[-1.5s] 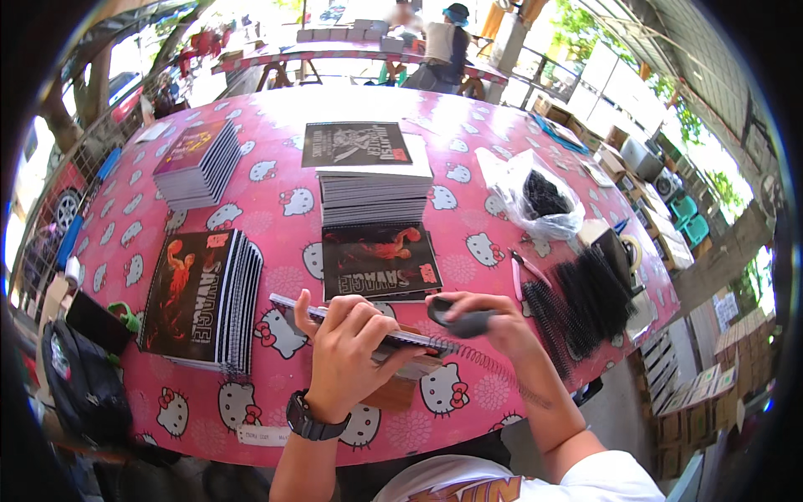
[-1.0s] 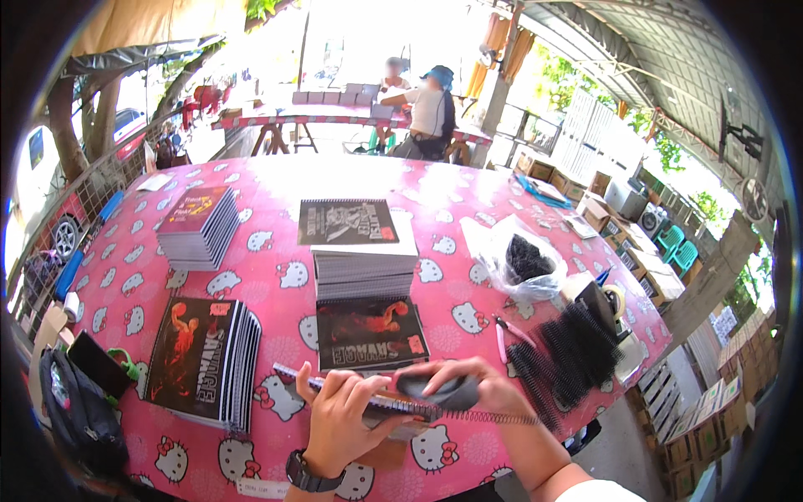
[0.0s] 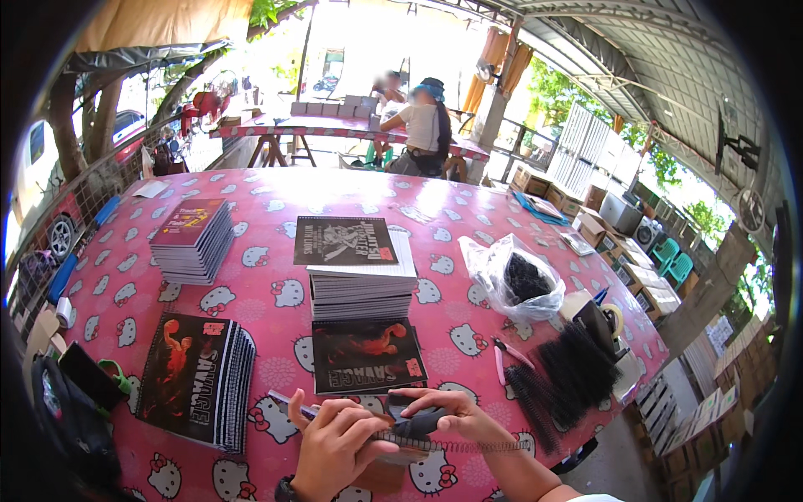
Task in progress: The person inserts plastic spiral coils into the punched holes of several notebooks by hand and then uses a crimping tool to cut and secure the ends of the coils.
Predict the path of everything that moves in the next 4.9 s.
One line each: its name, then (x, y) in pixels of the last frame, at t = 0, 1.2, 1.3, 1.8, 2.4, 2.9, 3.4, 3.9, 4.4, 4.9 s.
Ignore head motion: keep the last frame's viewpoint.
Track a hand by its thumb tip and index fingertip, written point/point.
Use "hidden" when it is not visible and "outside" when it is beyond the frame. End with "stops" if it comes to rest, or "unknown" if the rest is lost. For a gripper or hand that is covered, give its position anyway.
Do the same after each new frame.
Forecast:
black Savage notebook: (358, 424) (358, 426) (363, 424) (367, 424) (363, 427) (363, 427) (388, 429) (423, 444) (412, 446) (178, 383)
black curved rubber pad: (417, 420) (369, 414) (372, 395) (355, 392) (331, 400) (315, 396) (480, 377) stops
black spiral coil: (445, 444) (410, 438) (409, 428) (403, 425) (392, 425) (385, 424) (387, 402) (416, 438) (421, 441) (211, 372)
left hand: (395, 443)/(381, 428) (302, 405)/(282, 371) (301, 402)/(283, 370) (304, 398)/(291, 371) (305, 400)/(292, 370) (302, 398)/(293, 371) (364, 424)/(364, 406) (416, 448)/(417, 439) (436, 441)/(429, 426) (192, 274)/(196, 279)
right hand: (442, 424)/(405, 414) (381, 415)/(357, 402) (383, 396)/(366, 383) (367, 387)/(349, 377) (354, 395)/(329, 389) (348, 397)/(324, 388) (429, 434)/(426, 393) (438, 454)/(441, 432) (439, 458)/(449, 431) (438, 385)/(435, 374)

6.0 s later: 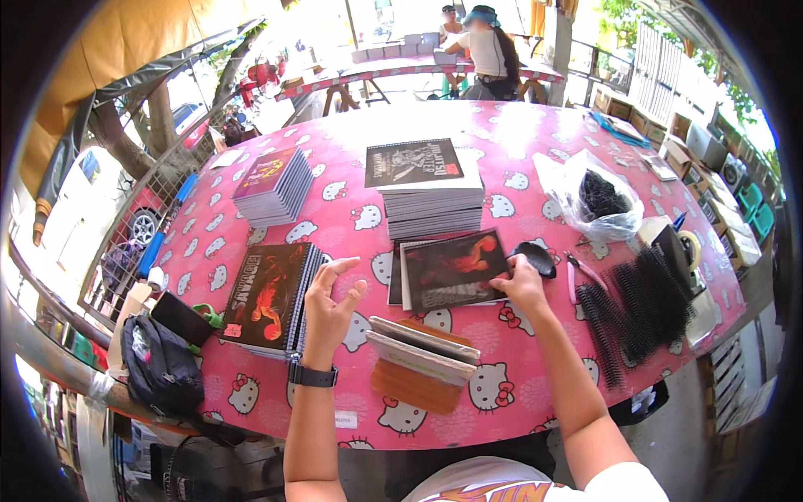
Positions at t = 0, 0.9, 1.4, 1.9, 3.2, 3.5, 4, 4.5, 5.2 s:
black Savage notebook: (455, 270) (457, 335) (404, 346) (423, 338) (409, 338) (403, 339) (404, 339) (398, 334) (412, 342)
black curved rubber pad: (536, 259) (536, 259) (536, 259) (536, 259) (536, 259) (524, 258) (512, 283) (515, 329) (485, 336)
black spiral coil: hidden hidden (594, 303) (594, 323) (521, 370) (524, 377) (516, 370) (536, 369) (526, 373)
left hand: (365, 285)/(356, 263) (365, 326)/(364, 305) (336, 313)/(338, 298) (496, 376)/(434, 312) (484, 375)/(486, 358) (490, 377)/(489, 363) (496, 372)/(493, 355) (493, 362)/(490, 346) (474, 368)/(454, 352)
right hand: (493, 281)/(510, 265) (492, 376)/(501, 358) (581, 307)/(591, 296) (588, 308)/(583, 288) (506, 345)/(491, 330) (522, 294)/(525, 253) (507, 301)/(518, 268) (553, 330)/(501, 325) (539, 352)/(497, 346)

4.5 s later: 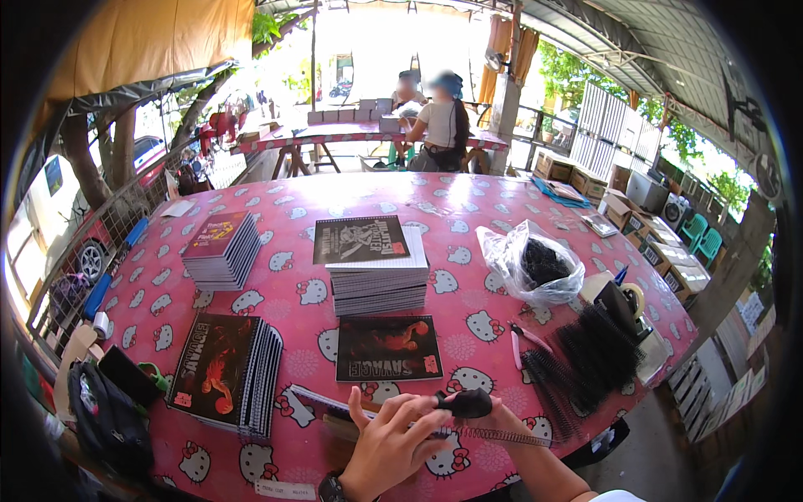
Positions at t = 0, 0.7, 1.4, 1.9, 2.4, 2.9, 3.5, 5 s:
black Savage notebook: (351, 412) (365, 418) (364, 412) (366, 415) (361, 413) (364, 411) (376, 414) (372, 411)
black curved rubber pad: (465, 403) (457, 414) (466, 402) (454, 421) (448, 410) (448, 409) (447, 406) (402, 400)
black spiral coil: (489, 434) (480, 439) (483, 449) (493, 449) (490, 451) (470, 448) (479, 439) (419, 426)
left hand: (447, 433)/(441, 418) (428, 439)/(406, 426) (437, 446)/(435, 431) (436, 444)/(430, 427) (433, 443)/(426, 428) (410, 435)/(407, 412) (420, 433)/(403, 418) (339, 396)/(318, 362)
right hand: (502, 397)/(450, 396) (491, 420)/(448, 417) (500, 392)/(472, 394) (489, 422)/(436, 400) (483, 433)/(443, 396) (480, 424)/(441, 401) (474, 415)/(439, 411) (429, 403)/(399, 400)

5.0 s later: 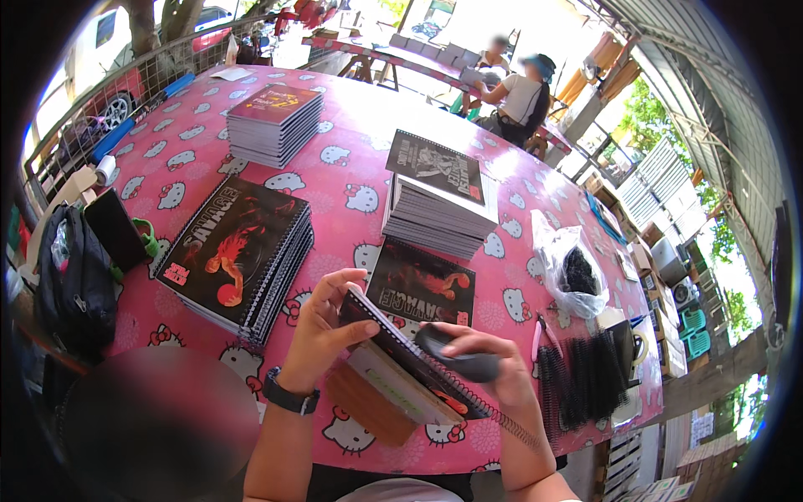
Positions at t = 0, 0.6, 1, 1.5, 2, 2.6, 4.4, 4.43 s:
black Savage notebook: (412, 355) (425, 356) (419, 357) (423, 360) (418, 355) (421, 357) (411, 392) (367, 382)
black curved rubber pad: (458, 355) (430, 322) (417, 320) (419, 315) (427, 325) (432, 318) (516, 320) (516, 320)
black spiral coil: (464, 389) (446, 366) (442, 374) (442, 371) (457, 372) (441, 366) (433, 400) (386, 392)
left hand: (379, 327)/(366, 279) (380, 324)/(381, 284) (367, 312)/(364, 279) (367, 309)/(368, 281) (368, 301)/(371, 289) (368, 306)/(371, 277) (304, 331)/(310, 308) (213, 294)/(246, 274)
right hand: (490, 368)/(450, 353) (448, 322)/(435, 312) (446, 329)/(423, 320) (444, 325)/(415, 301) (422, 366)/(426, 302) (445, 322)/(411, 310) (524, 305)/(520, 284) (503, 301)/(501, 280)

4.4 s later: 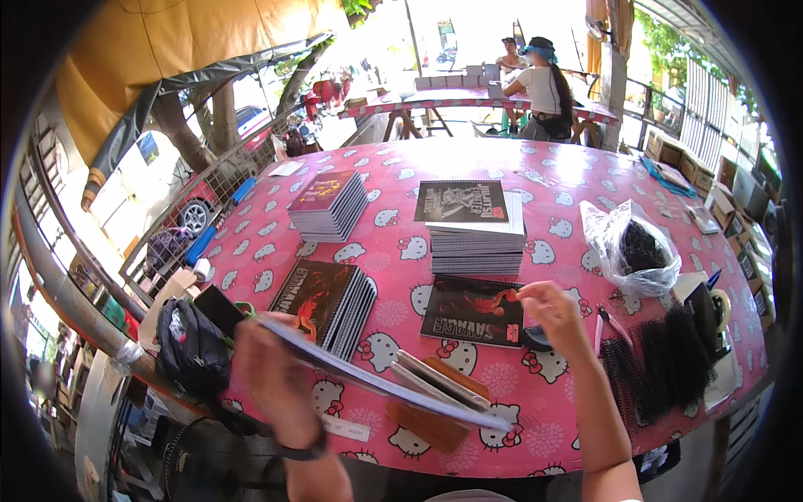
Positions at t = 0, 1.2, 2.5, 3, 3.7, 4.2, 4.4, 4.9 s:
black Savage notebook: (376, 379) (320, 293) stops
black Savage notebook: (473, 310) (463, 328) (408, 317) (455, 378) (444, 338) (458, 334) (466, 335) (457, 337)
black spiral coil: (383, 383) (274, 296) stops
black spiral coil: hidden hidden hidden hidden hidden (614, 365) (622, 362) (559, 361)
left hand: (266, 325)/(288, 317) (271, 331)/(255, 323) (364, 341)/(350, 307) (422, 369)/(406, 355) (401, 342)/(397, 306) (401, 295)/(410, 295) (396, 295)/(413, 287) (524, 364)/(515, 325)
right hand: (529, 305)/(527, 286) (489, 325)/(510, 307) (535, 363)/(530, 322) (529, 404)/(536, 393) (485, 389)/(509, 346) (607, 370)/(618, 362) (632, 352)/(633, 346) (557, 360)/(554, 346)

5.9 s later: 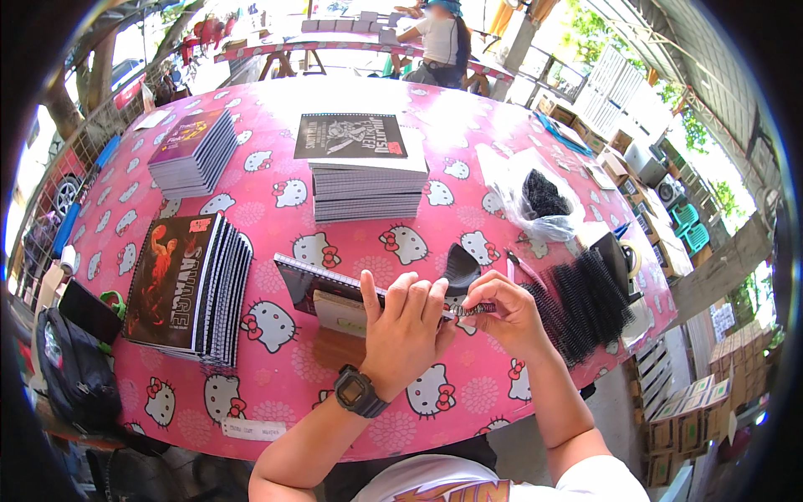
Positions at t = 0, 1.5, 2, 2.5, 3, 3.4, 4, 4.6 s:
black curved rubber pad: (460, 266) (460, 266) (450, 279) (462, 287) (493, 286) (455, 272) (419, 275) (425, 279)
black spiral coil: (474, 310) (474, 334) (496, 342) (478, 329) (502, 336) (485, 319) (464, 310) (444, 309)
left hand: (445, 318)/(442, 282) (444, 326)/(452, 313) (445, 316)/(452, 305) (449, 321)/(446, 310) (431, 316)/(409, 297) (429, 318)/(407, 248) (352, 286)/(291, 230) (337, 275)/(312, 239)
right hand: (464, 322)/(467, 304) (466, 313)/(461, 275) (448, 305)/(453, 263) (487, 294)/(451, 283) (507, 298)/(461, 284) (458, 284)/(441, 277) (471, 283)/(409, 279) (429, 290)/(404, 275)

